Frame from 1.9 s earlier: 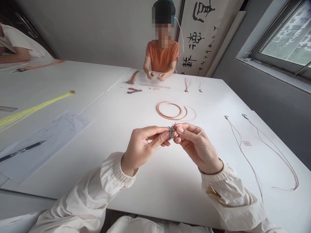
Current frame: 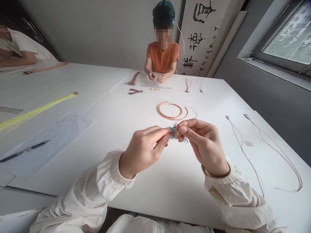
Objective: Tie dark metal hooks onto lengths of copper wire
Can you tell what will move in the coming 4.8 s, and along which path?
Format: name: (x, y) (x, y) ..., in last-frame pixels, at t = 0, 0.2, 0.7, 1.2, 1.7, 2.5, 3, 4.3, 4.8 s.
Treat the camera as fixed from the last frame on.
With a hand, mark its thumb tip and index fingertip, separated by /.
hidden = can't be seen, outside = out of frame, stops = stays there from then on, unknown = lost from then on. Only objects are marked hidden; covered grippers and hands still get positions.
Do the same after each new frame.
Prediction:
length of copper wire: (171, 131) (172, 132) (155, 153) (155, 158) (154, 161) (172, 138) (165, 146) (159, 160) (161, 156)
dark metal hook: (173, 132) (174, 132) (169, 132) (165, 131) (173, 135) (173, 139) (175, 139) hidden hidden
dark metal hook: (175, 135) (176, 135) (172, 147) (170, 150) (168, 153) stops
left hand: (169, 137)/(173, 139) (171, 137)/(174, 141) (170, 133)/(171, 137) (164, 132)/(166, 134) (170, 138)/(172, 142) (172, 142)/(177, 141) (173, 141)/(178, 144) (174, 141)/(177, 148) (174, 142)/(176, 147)
right hand: (181, 129)/(180, 129) (181, 129)/(180, 130) (173, 143)/(171, 143) (170, 161)/(165, 162) (180, 140)/(173, 131) (181, 140)/(175, 140) (180, 143)/(177, 139) (179, 143)/(177, 140) (178, 142)/(177, 142)

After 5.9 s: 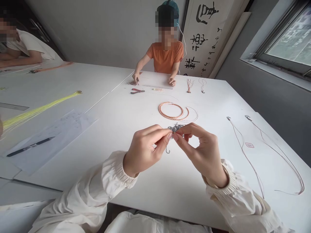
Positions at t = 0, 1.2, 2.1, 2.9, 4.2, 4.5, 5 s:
length of copper wire: (173, 134) (173, 133) (173, 132) (177, 129) (165, 123) (170, 129) (172, 132)
left hand: (170, 136)/(175, 138) (169, 137)/(173, 139) (169, 136)/(171, 138) (169, 137)/(172, 141) (173, 142)/(170, 143) (173, 136)/(169, 135) (173, 136)/(170, 135)
right hand: (177, 137)/(176, 138) (179, 136)/(176, 138) (178, 136)/(175, 135) (186, 132)/(185, 130) (176, 138)/(176, 137) (174, 139)/(174, 137) (175, 140)/(175, 140)

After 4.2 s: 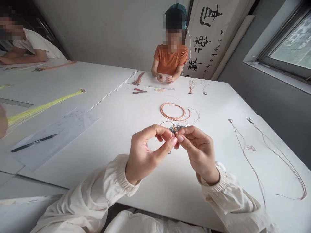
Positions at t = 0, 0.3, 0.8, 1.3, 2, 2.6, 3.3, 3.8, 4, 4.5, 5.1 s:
length of copper wire: (168, 122) (174, 128) (175, 131) (176, 132) (176, 131) (177, 133) (174, 131) stops
dark metal hook: (175, 130) (175, 129) (175, 130) (176, 131) (176, 133) hidden hidden (175, 139) (176, 140) (173, 136) hidden
left hand: (176, 141)/(173, 142) (176, 136)/(172, 134) (176, 136)/(173, 135) (177, 136)/(173, 134) (176, 131)/(171, 128) (177, 135)/(172, 129) (175, 131)/(170, 126) (179, 132)/(173, 126) (179, 132)/(174, 128) (176, 132)/(171, 127) (175, 128)/(168, 125)

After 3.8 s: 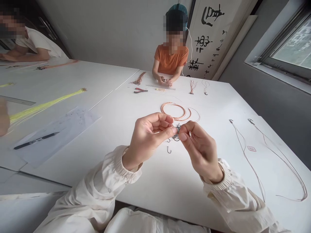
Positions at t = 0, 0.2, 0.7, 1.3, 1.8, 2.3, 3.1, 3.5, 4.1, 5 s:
length of copper wire: (177, 131) (178, 131) (176, 131) (176, 130) (176, 129) (176, 130) (177, 130) (179, 131) (176, 136) (176, 138)
left hand: (180, 131)/(174, 125) (181, 131)/(175, 127) (177, 131)/(172, 125) (176, 126)/(169, 124) (174, 127)/(168, 125) (173, 122)/(166, 123) (176, 124)/(170, 127) (176, 130)/(169, 130) (177, 136)/(173, 132) (178, 138)/(176, 130)
right hand: (183, 135)/(182, 139) (185, 136)/(183, 138) (182, 137)/(180, 141) (184, 135)/(181, 139) (183, 134)/(181, 138) (178, 139)/(179, 141) (177, 133)/(179, 137) (187, 138)/(183, 136) (180, 138)/(182, 144) (180, 138)/(182, 143)

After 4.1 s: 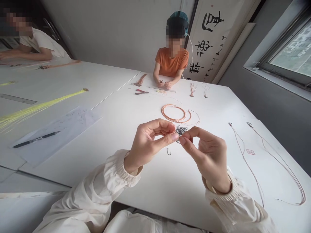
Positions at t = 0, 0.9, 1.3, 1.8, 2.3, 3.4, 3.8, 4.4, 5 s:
length of copper wire: (178, 137) (178, 139) (179, 138) (179, 136) (175, 134) (175, 155) (171, 165) stops
dark metal hook: (178, 140) (178, 141) hidden hidden hidden (175, 158) (169, 164) (169, 165) (170, 169)
left hand: (180, 137)/(175, 133) (180, 139)/(178, 131) (181, 139)/(176, 126) (180, 137)/(175, 126) (177, 136)/(173, 124) (178, 151)/(176, 136) (173, 159)/(167, 144) (175, 154)/(169, 146) (179, 164)/(173, 157)
right hand: (182, 140)/(184, 145) (182, 139)/(183, 144) (183, 139)/(185, 144) (183, 137)/(183, 144) (180, 141)/(178, 145) (185, 140)/(182, 135) (175, 155)/(171, 152) (177, 158)/(176, 159) (181, 157)/(182, 160)

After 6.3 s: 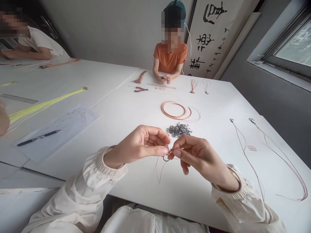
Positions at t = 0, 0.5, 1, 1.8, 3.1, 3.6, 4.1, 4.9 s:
length of copper wire: (161, 167) (159, 166) (158, 164) (172, 147) (164, 155) (170, 145) (171, 145) (159, 164)
left hand: (171, 152)/(172, 148) (171, 152)/(173, 148) (168, 149)/(172, 146) (168, 149)/(171, 152) (163, 146)/(173, 144) (165, 146)/(172, 144) (168, 146)/(172, 147) (165, 145)/(173, 144)

